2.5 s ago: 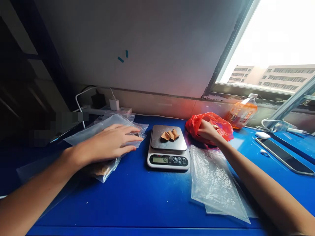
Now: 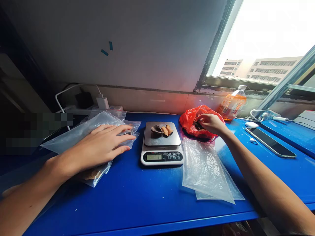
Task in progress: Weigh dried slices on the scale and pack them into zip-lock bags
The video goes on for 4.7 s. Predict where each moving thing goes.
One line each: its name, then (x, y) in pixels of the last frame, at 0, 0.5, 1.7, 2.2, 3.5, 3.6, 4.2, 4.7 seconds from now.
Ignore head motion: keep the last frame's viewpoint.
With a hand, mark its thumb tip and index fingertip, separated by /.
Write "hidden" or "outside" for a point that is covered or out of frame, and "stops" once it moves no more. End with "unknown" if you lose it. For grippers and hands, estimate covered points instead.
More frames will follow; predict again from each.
right hand: (202, 123)/(196, 122) (203, 117)/(199, 117) (189, 126)/(187, 126) (207, 116)/(208, 121) (191, 138)/(193, 140) (194, 146)/(194, 145) (190, 143)/(189, 139) (197, 141)/(191, 139)

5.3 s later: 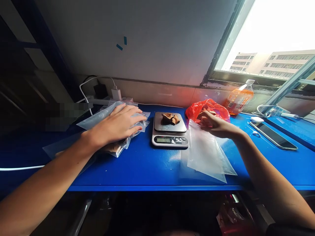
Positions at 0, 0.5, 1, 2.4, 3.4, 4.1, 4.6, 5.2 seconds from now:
clear zip-lock bag: (204, 151) (148, 177) (147, 170) (137, 136) (142, 137) (147, 134) (153, 143) (164, 147)
bunch of dried slices: (170, 119) (170, 119) (170, 119) (170, 117) (159, 101) (142, 144) (155, 145) (167, 153)
left hand: (141, 126)/(147, 120) (161, 141)/(167, 135) (165, 143)/(163, 146) (159, 137)/(149, 100) (165, 131)/(145, 102) (170, 121)/(153, 93) (155, 112)/(157, 101) (153, 117)/(151, 109)
right hand: (201, 129)/(200, 124) (169, 144)/(174, 126) (169, 145)/(174, 129) (165, 122)/(165, 105) (148, 98)/(149, 100) (182, 122)/(181, 114) (173, 121)/(176, 124) (177, 121)/(178, 113)

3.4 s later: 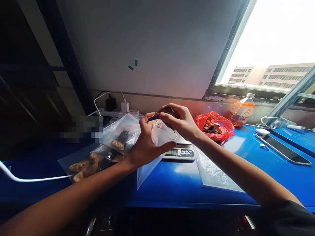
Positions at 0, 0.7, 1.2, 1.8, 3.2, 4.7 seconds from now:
clear zip-lock bag: (154, 149) (157, 147) (163, 155) (173, 160) (164, 162) (144, 156)
bunch of dried slices: (168, 115) (152, 157) (164, 158) (177, 167) (170, 176) hidden
left hand: (174, 144)/(156, 117) (179, 135)/(162, 108) (164, 126)/(166, 115) (162, 130)/(160, 123) (163, 126)/(160, 131) (160, 166)/(164, 146)
right hand: (160, 115)/(160, 115) (190, 136)/(189, 128) (181, 134)/(184, 138) (185, 134)/(185, 126) (184, 136)/(183, 136) (201, 124)/(202, 126)

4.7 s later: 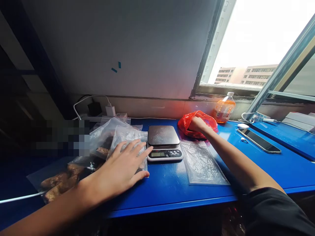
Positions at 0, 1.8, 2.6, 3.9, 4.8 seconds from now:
left hand: (147, 171)/(151, 149) (144, 155)/(141, 147) (145, 156)/(142, 149) (145, 158)/(143, 150) (146, 158)/(143, 151)
right hand: (189, 124)/(190, 126) (189, 120)/(190, 121) (188, 128)/(177, 126) (176, 136)/(173, 137) (198, 128)/(198, 128)

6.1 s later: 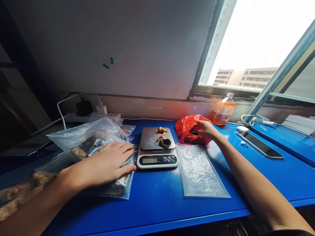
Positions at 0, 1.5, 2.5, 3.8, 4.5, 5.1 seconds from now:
left hand: (135, 166)/(137, 152) (135, 165)/(137, 152) (135, 165)/(136, 154) (136, 167)/(136, 155) (135, 169)/(135, 160) (135, 168)/(135, 159)
right hand: (196, 128)/(194, 129) (188, 126)/(185, 126) (180, 124)/(180, 121) unknown

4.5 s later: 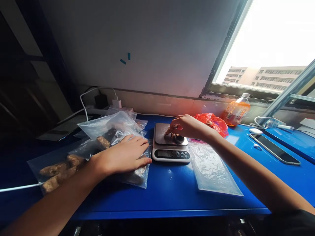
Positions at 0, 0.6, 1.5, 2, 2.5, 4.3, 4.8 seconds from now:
left hand: (151, 159)/(149, 152) (151, 159)/(149, 151) (151, 159)/(149, 150) (150, 159)/(150, 149) (150, 158)/(150, 147) (170, 133)/(170, 135) (172, 128)/(168, 129)
right hand: (173, 130)/(171, 131) (182, 125)/(175, 123) (206, 123)/(201, 119) (213, 127)/(212, 124) (214, 131)/(210, 129) unknown

